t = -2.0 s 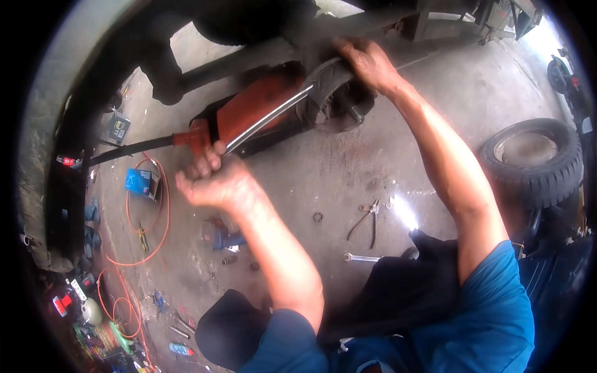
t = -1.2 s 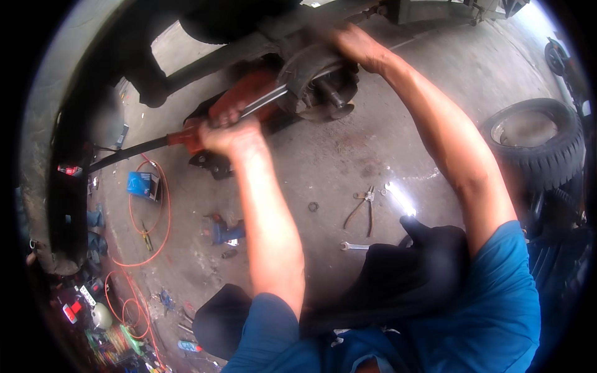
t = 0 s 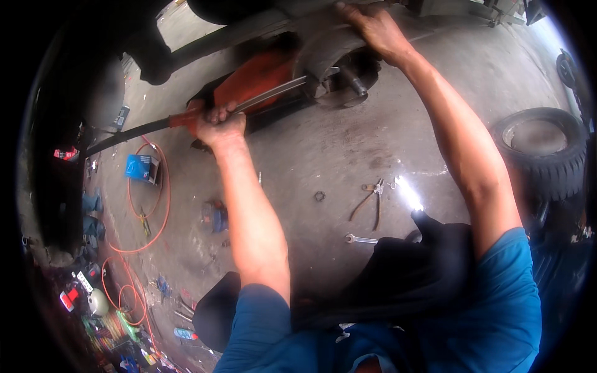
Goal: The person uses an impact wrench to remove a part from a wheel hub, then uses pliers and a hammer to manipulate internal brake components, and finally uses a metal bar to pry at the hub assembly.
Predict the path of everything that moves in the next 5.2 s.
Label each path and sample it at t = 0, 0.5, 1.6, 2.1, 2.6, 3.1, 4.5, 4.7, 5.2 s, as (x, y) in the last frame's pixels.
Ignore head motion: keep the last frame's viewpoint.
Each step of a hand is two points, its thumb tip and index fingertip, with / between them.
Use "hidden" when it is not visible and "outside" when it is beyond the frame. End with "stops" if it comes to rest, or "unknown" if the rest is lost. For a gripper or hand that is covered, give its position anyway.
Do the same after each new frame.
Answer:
long flat steel pry bar: (261, 97) (250, 82) (270, 136) (266, 126) (269, 129) (282, 132) (309, 112) (293, 137) (346, 138)
left hand: (196, 109)/(201, 115) (174, 88)/(183, 98) (204, 179)/(219, 184) (202, 143)/(214, 154) (210, 142)/(227, 155) (219, 144)/(235, 147) (229, 143)/(256, 161) (186, 199)/(227, 217) (212, 263)/(285, 189)
right hand: (340, 2)/(338, 11) (342, 0)/(336, 10) outside/(348, 3) unknown

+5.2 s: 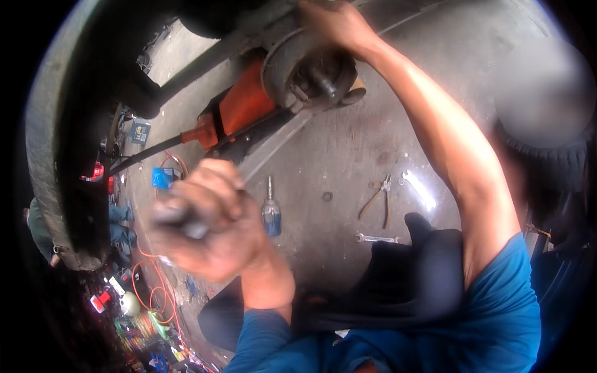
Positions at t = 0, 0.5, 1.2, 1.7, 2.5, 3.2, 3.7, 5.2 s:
long flat steel pry bar: (250, 166) (354, 135) (409, 71) (415, 49) (389, 23) (378, 4) (373, 3) (381, 59)
left hand: (148, 261)/(189, 217) (298, 211)/(338, 175) unknown
right hand: (304, 1)/(306, 11) (363, 109)/(330, 131) (410, 79)/(414, 66) (420, 56)/(409, 42) (387, 31)/(398, 23) (370, 11)/(391, 2) outside (375, 65)/(388, 57)

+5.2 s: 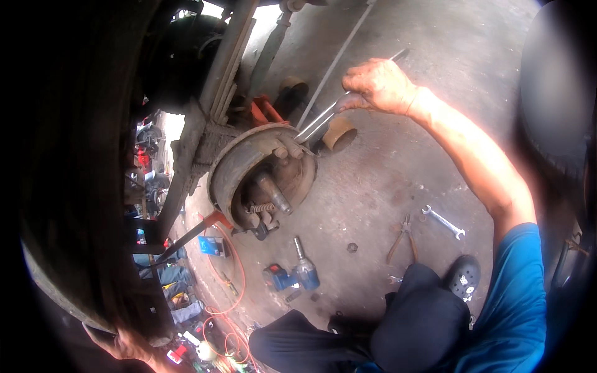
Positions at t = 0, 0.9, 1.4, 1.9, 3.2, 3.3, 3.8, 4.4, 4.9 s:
long flat steel pry bar: (347, 98) (396, 214) (394, 214) (389, 98) (381, 162) (381, 163) (380, 90) (363, 86) (355, 68)
left hand: (103, 318)/(84, 320) (295, 281)/(293, 266) (354, 241)/(347, 231) (104, 314)/(71, 321) (96, 321)/(72, 322) (96, 319)/(72, 320) (95, 321)/(73, 322) (101, 321)/(77, 318) (97, 314)/(75, 317)
right hand: (343, 110)/(355, 89) (386, 222)/(401, 211) (453, 171)/(423, 171) (435, 45)/(419, 82) (449, 147)/(418, 180) (445, 140)/(417, 176) (416, 44)/(402, 91) (391, 20)/(391, 65) (361, 13)/(358, 28)

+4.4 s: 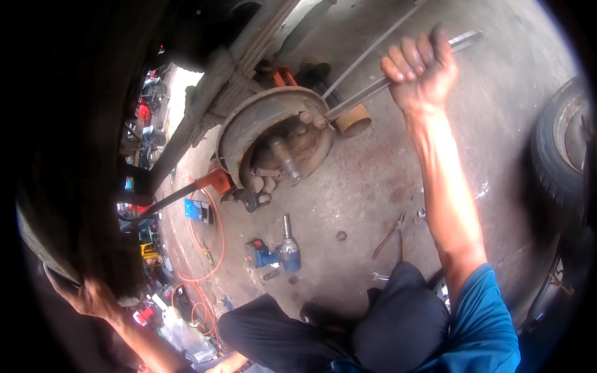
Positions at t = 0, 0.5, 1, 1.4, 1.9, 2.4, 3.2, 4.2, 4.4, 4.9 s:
long flat steel pry bar: (399, 76) (392, 59) (398, 66) (384, 173) (318, 261) (325, 252) (277, 228) (265, 241) (273, 246) (263, 203)
left hand: (72, 270)/(47, 264) (68, 262)/(45, 263) (78, 260)/(53, 253) (109, 254)/(92, 249) (308, 270)/(305, 258) (321, 270)/(319, 268) (273, 274)/(265, 263) (264, 292)/(261, 276) (278, 294)/(269, 274) (258, 245)/(250, 237)
right hand: (441, 25)/(431, 64) (411, 11)/(405, 23) outside/(403, 29) (335, 162)/(357, 158) (333, 264)/(335, 243) (277, 174)/(303, 127) (304, 175)/(312, 156) (298, 141)/(304, 133) (297, 141)/(301, 133) (293, 147)/(302, 136)

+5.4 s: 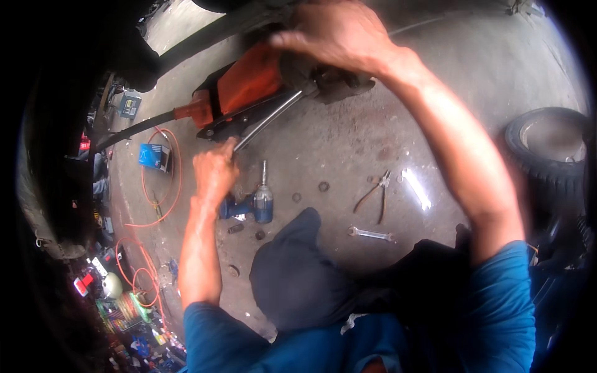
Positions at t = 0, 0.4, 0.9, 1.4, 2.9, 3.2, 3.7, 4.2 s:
long flat steel pry bar: (261, 125) (265, 112) (282, 140) (258, 107) (282, 138) (279, 135) (259, 126) (299, 160)
left hand: (234, 157)/(237, 141) (233, 134)/(237, 117) (268, 184)/(267, 176) (217, 123)/(221, 108) (269, 188)/(269, 184) (274, 181)/(272, 174) (232, 172)/(231, 157) (317, 190)/(313, 189)
right hand: (293, 36)/(306, 10) (320, 76)/(302, 13) (305, 41)/(308, 19) (310, 37)/(308, 16) (301, 22)/(304, 13) (301, 22)/(306, 13) (304, 17)/(320, 9) (306, 15)/(320, 6)

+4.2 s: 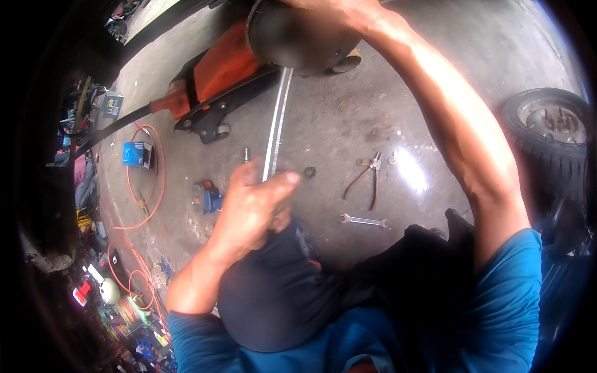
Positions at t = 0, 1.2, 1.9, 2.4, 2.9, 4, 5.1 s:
long flat steel pry bar: (274, 145) (355, 122) (270, 151) (262, 135) (253, 134) (226, 95) (238, 119)
left hand: (297, 178)/(293, 176) (393, 132)/(395, 136) (267, 206)/(262, 189) (266, 188)/(265, 172) (254, 189)/(253, 171) (207, 146)/(201, 127) (226, 186)/(219, 169)

